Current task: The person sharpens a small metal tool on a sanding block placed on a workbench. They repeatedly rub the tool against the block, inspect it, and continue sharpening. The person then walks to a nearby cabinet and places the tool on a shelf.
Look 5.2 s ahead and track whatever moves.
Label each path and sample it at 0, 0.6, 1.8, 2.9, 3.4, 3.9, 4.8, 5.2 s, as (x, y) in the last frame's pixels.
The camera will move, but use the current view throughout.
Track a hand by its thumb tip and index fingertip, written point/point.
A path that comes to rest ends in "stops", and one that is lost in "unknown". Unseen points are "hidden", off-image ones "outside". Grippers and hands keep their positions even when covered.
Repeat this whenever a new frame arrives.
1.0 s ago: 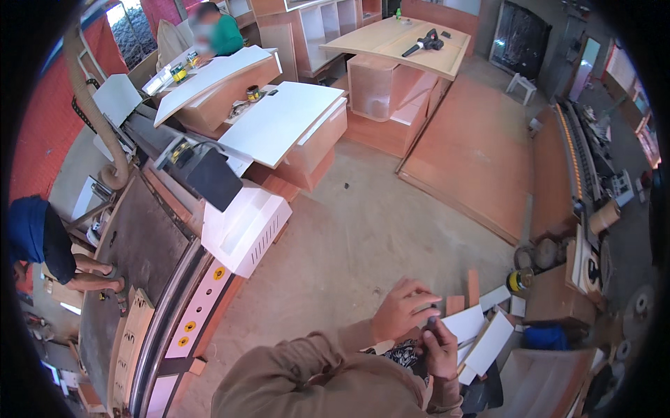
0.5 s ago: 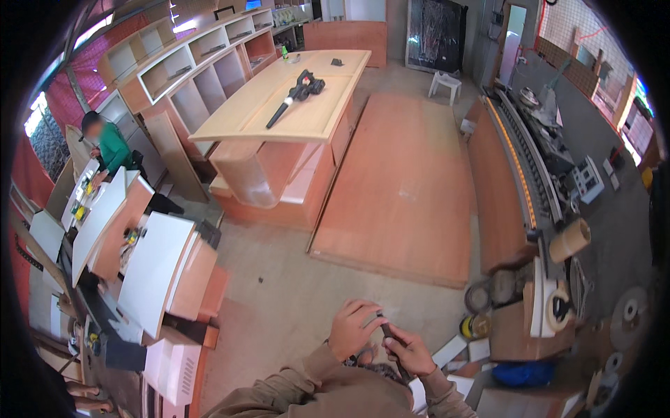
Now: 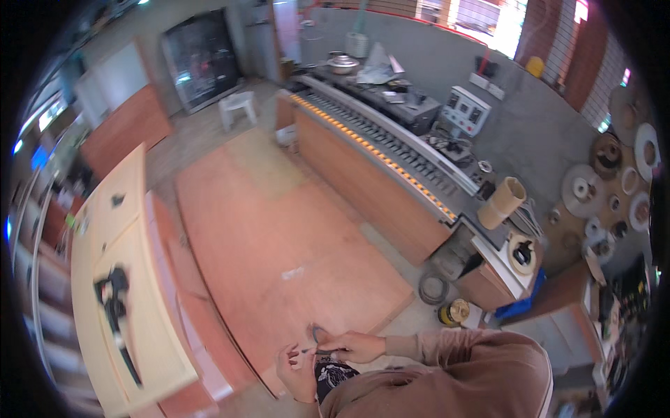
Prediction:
slim dark metal chisel tool: (320, 350) (245, 173) (171, 104) (92, 164) (79, 187) (81, 192) (96, 198) (97, 199)
left hand: (313, 350)/(301, 348) (227, 159)/(223, 164) (161, 104)/(163, 104) (85, 170)/(89, 166) (73, 188)/(74, 189) (81, 195)/(83, 197) (98, 198)/(101, 197) (98, 198)/(99, 197)
right hand: (334, 356)/(312, 349) (251, 182)/(254, 187) (174, 106)/(177, 108) (96, 163)/(95, 167) (83, 188)/(84, 189) (81, 189)/(80, 193) (96, 195)/(96, 200) (97, 196)/(97, 200)

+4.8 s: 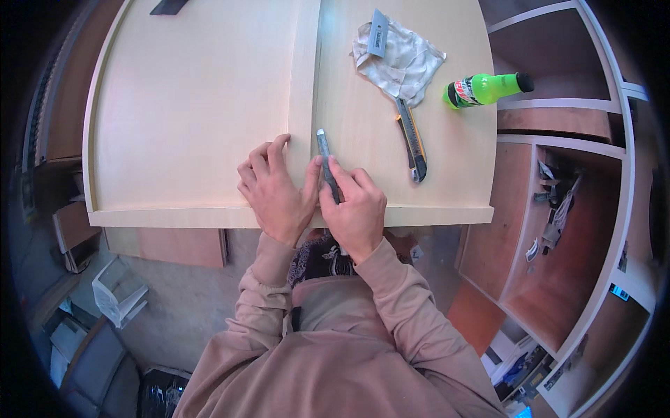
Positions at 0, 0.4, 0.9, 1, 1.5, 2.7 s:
slim dark metal chisel tool: (329, 169) (323, 162) (321, 161) (321, 159) (320, 161) (321, 154)
left hand: (317, 161)/(286, 138) (314, 157)/(294, 136) (314, 158)/(292, 138) (313, 158)/(291, 138) (309, 157)/(291, 139) (300, 155)/(288, 139)
right hand: (327, 185)/(333, 157) (322, 181)/(327, 155) (320, 177)/(324, 153) (320, 177)/(324, 153) (320, 176)/(324, 151) (320, 169)/(326, 145)

